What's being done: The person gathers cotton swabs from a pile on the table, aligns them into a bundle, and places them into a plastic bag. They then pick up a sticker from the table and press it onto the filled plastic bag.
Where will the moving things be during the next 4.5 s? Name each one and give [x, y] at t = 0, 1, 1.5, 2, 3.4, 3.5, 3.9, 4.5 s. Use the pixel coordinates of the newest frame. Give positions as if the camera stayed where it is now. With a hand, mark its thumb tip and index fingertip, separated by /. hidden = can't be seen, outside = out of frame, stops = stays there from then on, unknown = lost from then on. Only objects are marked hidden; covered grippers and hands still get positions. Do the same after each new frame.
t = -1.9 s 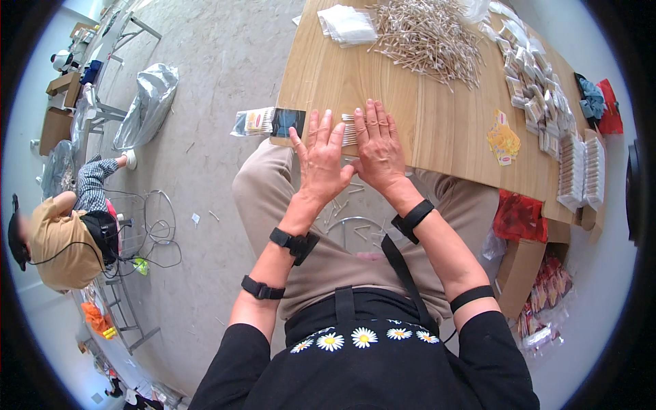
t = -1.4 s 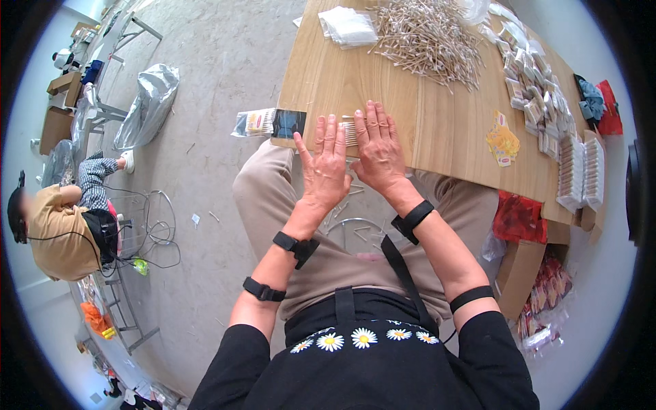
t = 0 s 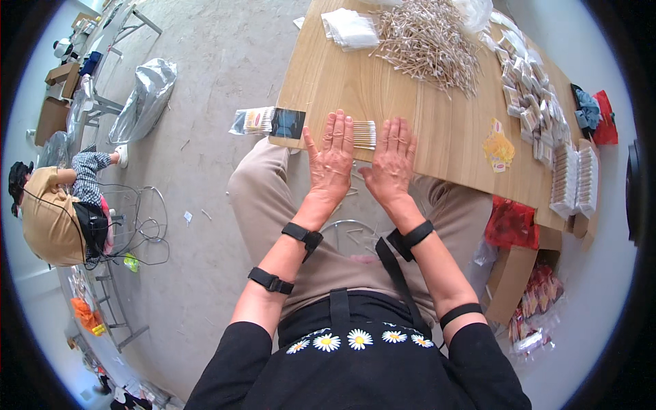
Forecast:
bundle of cotton swabs: [359, 134] [360, 137] [364, 139] [297, 129] [292, 123] [293, 124] [283, 125] [277, 123]
left hand: [341, 159]/[348, 118] [346, 170]/[332, 132] [248, 120]/[265, 127] [259, 116]/[266, 116] [251, 111]/[253, 111] [252, 111]/[253, 112] [249, 110]/[251, 111] [241, 106]/[243, 109]
right hand: [363, 169]/[390, 123] [358, 167]/[365, 123] [352, 177]/[366, 124] [294, 172]/[302, 113] [286, 162]/[304, 109] [285, 162]/[302, 108] [280, 158]/[289, 105] [275, 158]/[289, 104]

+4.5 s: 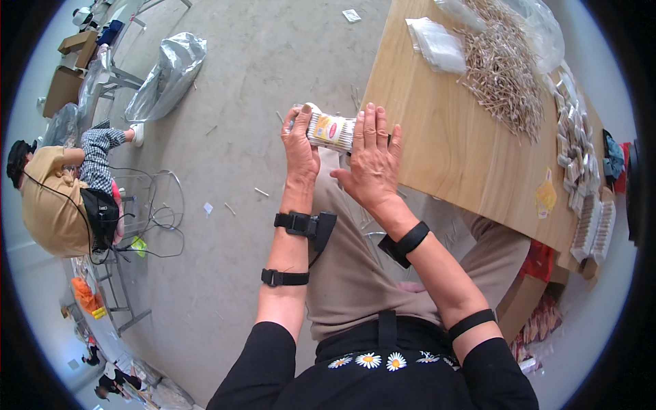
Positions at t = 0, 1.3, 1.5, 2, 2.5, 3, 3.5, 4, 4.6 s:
bundle of cotton swabs: hidden hidden hidden hidden hidden hidden [471, 141] [440, 164] [438, 161]
left hand: [305, 106]/[306, 110] [304, 110]/[305, 113] [301, 110]/[304, 114] [330, 114]/[323, 115] [304, 130]/[309, 137] [369, 182]/[363, 184] [439, 174]/[441, 136] [431, 202]/[437, 160] [432, 202]/[438, 160]
right hand: [334, 172]/[362, 115] [332, 174]/[362, 121] [332, 171]/[360, 119] [345, 160]/[360, 119] [399, 150]/[426, 115] [435, 101]/[455, 83] [462, 172]/[468, 154] [467, 146]/[471, 143] [480, 156]/[481, 152]

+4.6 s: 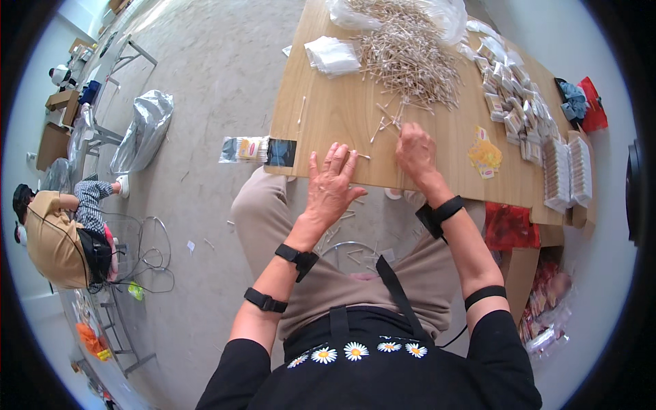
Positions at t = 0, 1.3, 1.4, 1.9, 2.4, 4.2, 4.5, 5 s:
left hand: [363, 193]/[355, 153] [364, 196]/[363, 160] [363, 199]/[361, 161] [361, 201]/[355, 157] [368, 203]/[365, 147] stops
right hand: [403, 141]/[404, 137] [373, 147]/[373, 144] [374, 149]/[375, 145] [362, 158]/[363, 154] [388, 135]/[390, 132] [385, 141]/[387, 142] [399, 143]/[402, 142] [374, 143]/[374, 142]

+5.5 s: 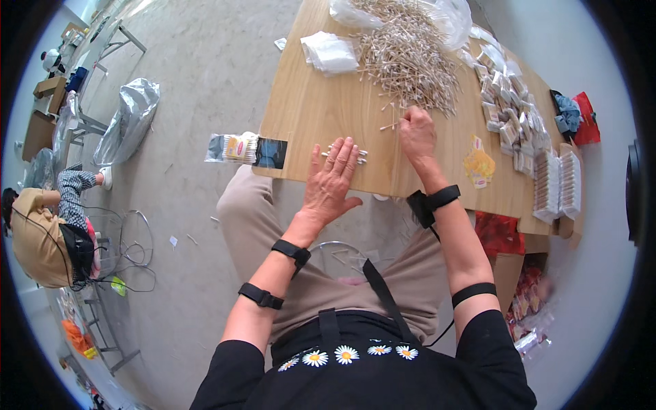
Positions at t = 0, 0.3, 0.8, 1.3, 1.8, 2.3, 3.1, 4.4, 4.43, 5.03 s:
right hand: [400, 121]/[403, 121] [386, 129]/[387, 127] [381, 129]/[381, 129] [391, 135]/[388, 132] [379, 137]/[379, 134] [365, 141]/[363, 140] [390, 131]/[389, 132] [386, 112]/[392, 111] [387, 115]/[392, 114] [377, 120]/[378, 119]

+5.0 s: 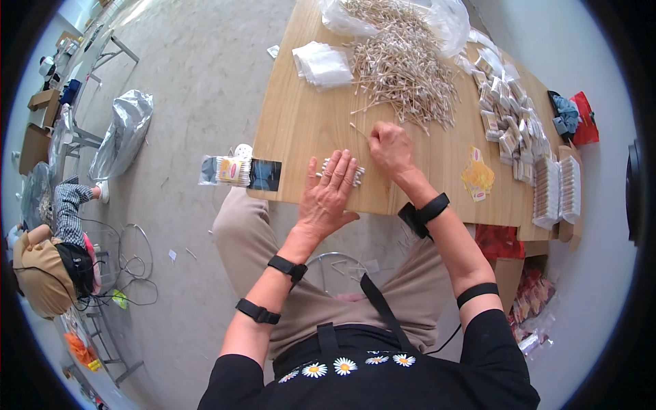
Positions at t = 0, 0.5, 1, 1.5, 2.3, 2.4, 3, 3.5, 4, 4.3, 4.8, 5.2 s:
right hand: [375, 133]/[376, 131] [373, 110]/[372, 107] [379, 112]/[377, 112] [372, 136]/[371, 133] [355, 136]/[355, 133] [358, 137]/[360, 137] [392, 126]/[388, 122] [326, 245]/[319, 230] [293, 356]/[282, 340] [303, 358]/[294, 349] [317, 356]/[307, 347] [326, 308]/[313, 298]

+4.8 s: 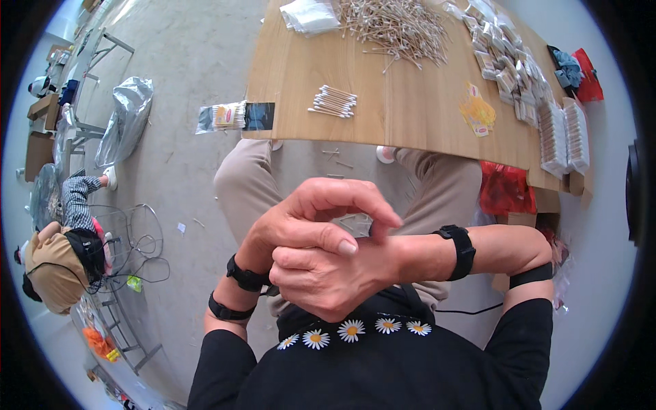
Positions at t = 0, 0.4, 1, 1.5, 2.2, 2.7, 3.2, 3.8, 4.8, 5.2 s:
bundle of cotton swabs: [333, 101] [333, 101] [331, 105] [327, 107] [326, 109] [323, 111] [325, 113] [332, 114] [326, 114] [324, 114]
left hand: [352, 252]/[386, 226] [327, 167]/[349, 143] [315, 81]/[322, 75] [311, 89]/[323, 79] [299, 88]/[317, 79] [319, 135]/[315, 97] [319, 143]/[322, 100] [316, 144]/[317, 102] [318, 156]/[310, 125] [318, 156]/[311, 125]
right hand: [315, 295]/[303, 283] [322, 242]/[308, 229] [324, 159]/[349, 98] [320, 157]/[337, 95] [319, 148]/[332, 98] [323, 145]/[330, 99] [331, 143]/[330, 101] [336, 153]/[347, 100] unknown

